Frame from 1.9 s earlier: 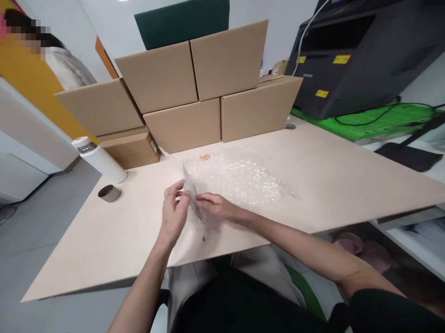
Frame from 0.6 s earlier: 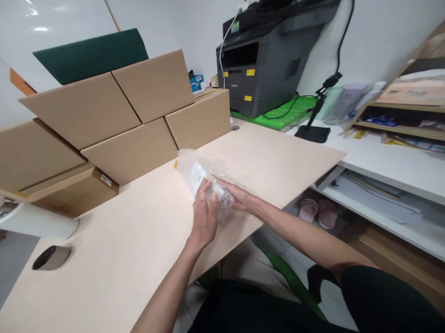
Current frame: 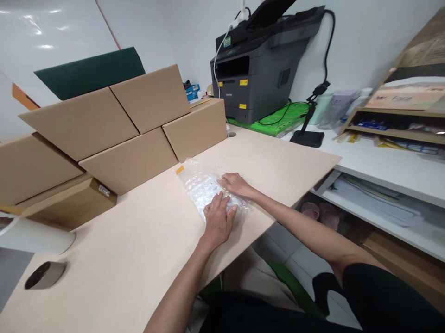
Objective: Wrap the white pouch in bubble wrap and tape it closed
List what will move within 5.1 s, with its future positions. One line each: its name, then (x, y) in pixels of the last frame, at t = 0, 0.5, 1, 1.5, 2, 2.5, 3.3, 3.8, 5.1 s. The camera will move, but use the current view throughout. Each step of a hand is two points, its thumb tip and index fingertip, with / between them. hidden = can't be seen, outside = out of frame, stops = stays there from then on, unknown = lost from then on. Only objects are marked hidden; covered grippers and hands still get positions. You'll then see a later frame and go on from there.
white pouch with yellow circles: (209, 196) (205, 195) (196, 216) (186, 211) (188, 211) (189, 211) (185, 211) (181, 208) (173, 220)
clear bubble wrap sheet with orange tape: (210, 192) (207, 195) (199, 223) (187, 215) (191, 215) (190, 214) (187, 215) (187, 209) (178, 199)
left hand: (233, 206)/(229, 197) (222, 207)/(217, 193) (175, 217)/(172, 198) (165, 204)/(156, 199) (189, 218)/(173, 200) (189, 219)/(174, 200) (189, 224)/(170, 201) (197, 229)/(181, 200) (141, 231)/(137, 227)
right hand: (219, 181)/(221, 181) (205, 192)/(209, 187) (192, 200)/(191, 193) (181, 192)/(176, 186) (181, 204)/(176, 188) (181, 204)/(176, 188) (178, 215)/(172, 199) (195, 178)/(195, 174) (208, 160)/(209, 158)

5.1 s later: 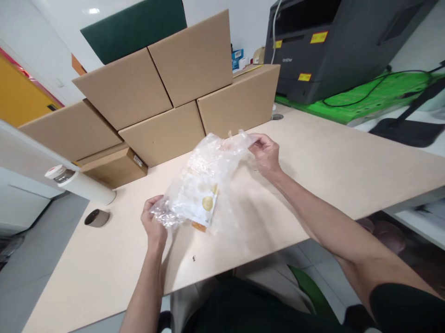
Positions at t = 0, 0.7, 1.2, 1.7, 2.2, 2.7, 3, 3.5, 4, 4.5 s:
white pouch with yellow circles: (196, 200) (200, 210) (199, 210) (170, 200) (165, 223) (163, 228) (162, 218) (192, 202) (191, 191) (222, 173)
clear bubble wrap sheet with orange tape: (205, 180) (216, 193) (223, 200) (218, 192) (204, 193) (194, 195) (196, 189) (199, 180) (203, 176) (220, 168)
left hand: (166, 203)/(163, 199) (145, 224)/(121, 220) (174, 210)/(174, 219) (151, 206)/(151, 212) (147, 241)/(141, 237) (148, 244)/(144, 252) (140, 228)/(150, 225) (201, 210)/(201, 205) (179, 196)/(171, 186) (236, 177)/(232, 172)

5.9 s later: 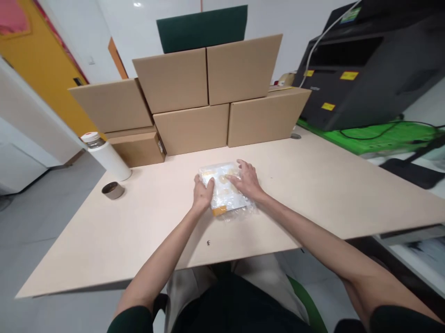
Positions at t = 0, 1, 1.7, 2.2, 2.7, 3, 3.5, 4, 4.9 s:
white pouch with yellow circles: (224, 190) (231, 184) (236, 179) (245, 175) (223, 164) (237, 170) (237, 170) (237, 170) (213, 183)
clear bubble wrap sheet with orange tape: (227, 191) (231, 196) (230, 185) (235, 185) (226, 168) (238, 164) (236, 167) (228, 173) (232, 176)
right hand: (226, 176)/(233, 165) (225, 178)/(223, 170) (242, 171)/(247, 175) (241, 171)/(243, 175) (256, 161)/(256, 162) (264, 154)/(265, 157) (267, 151)/(266, 153) (271, 161)/(272, 155) (270, 170)/(270, 161)

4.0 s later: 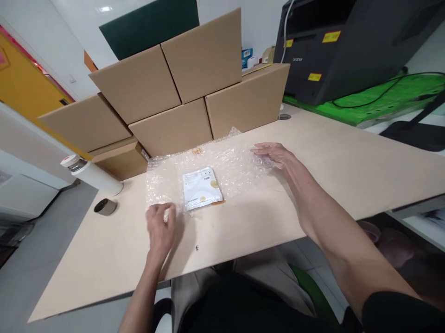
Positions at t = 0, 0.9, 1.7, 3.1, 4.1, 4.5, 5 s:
white pouch with yellow circles: (202, 189) (186, 191) (165, 197) (165, 207) (201, 192) (218, 183) (238, 171)
clear bubble wrap sheet with orange tape: (210, 174) (216, 176) (215, 176) (207, 186) (221, 178) (230, 172) (240, 168)
left hand: (173, 207)/(170, 207) (174, 193)/(169, 201) (154, 202)/(148, 206) (154, 206)/(156, 215) (200, 197)/(198, 190) (205, 180)/(202, 170) (260, 185)/(259, 180)
right hand: (254, 153)/(255, 145) (255, 162)/(255, 152) unknown

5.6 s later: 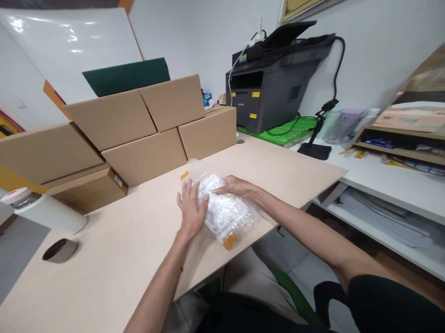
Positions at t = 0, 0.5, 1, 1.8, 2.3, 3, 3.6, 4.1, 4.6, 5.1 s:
white pouch with yellow circles: (220, 206) (198, 206) (200, 208) (198, 208) (199, 203) (168, 200) (186, 217) (192, 221) stops
clear bubble wrap sheet with orange tape: (220, 205) (201, 210) (204, 213) (202, 214) (203, 208) (186, 191) (213, 204) (216, 199) (200, 214) (200, 214)
left hand: (207, 197)/(202, 185) (179, 195)/(171, 194) (196, 206)/(179, 193) (195, 215)/(185, 194) (195, 217)/(183, 193) (164, 199)/(168, 195) (170, 244)/(164, 245) (194, 238)/(196, 235) (133, 280)/(102, 279) (174, 240)/(173, 240)
right hand: (214, 192)/(214, 189) (193, 189)/(200, 188) (193, 191)/(190, 183) (188, 203)/(185, 192) (205, 179)/(203, 176) (215, 167)/(215, 166) (231, 162)/(226, 162) (226, 174)/(226, 168) (225, 170)/(225, 169) (198, 214)/(198, 208)

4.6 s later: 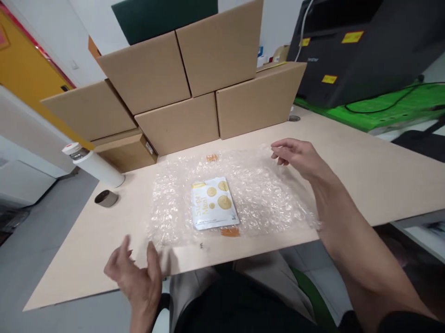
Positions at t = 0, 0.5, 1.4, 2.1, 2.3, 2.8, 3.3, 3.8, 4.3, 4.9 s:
white pouch with yellow circles: (213, 203) (215, 199) (174, 208) (174, 208) (174, 210) (169, 212) (198, 187) (196, 194) (232, 168) (231, 168)
clear bubble wrap sheet with orange tape: (229, 194) (229, 194) (229, 194) (220, 185) (218, 185) (212, 185) (214, 174) (213, 180) (224, 160) (226, 163)
left hand: (156, 241)/(132, 233) (196, 216)/(194, 216) (152, 222)/(149, 226) (156, 222)/(149, 215) (159, 224)/(155, 218) (159, 223)/(155, 214) (203, 198)/(205, 190) (193, 202)/(182, 193) (245, 172)/(237, 160) (256, 188)/(254, 175)
right hand: (269, 151)/(268, 150) (225, 198)/(225, 190) (174, 222)/(170, 212) (185, 223)/(172, 215) (183, 224)/(169, 217) (172, 216)/(167, 210) (207, 194)/(199, 191) (199, 197)/(202, 196) (244, 169)/(238, 171) (233, 160)/(242, 161)

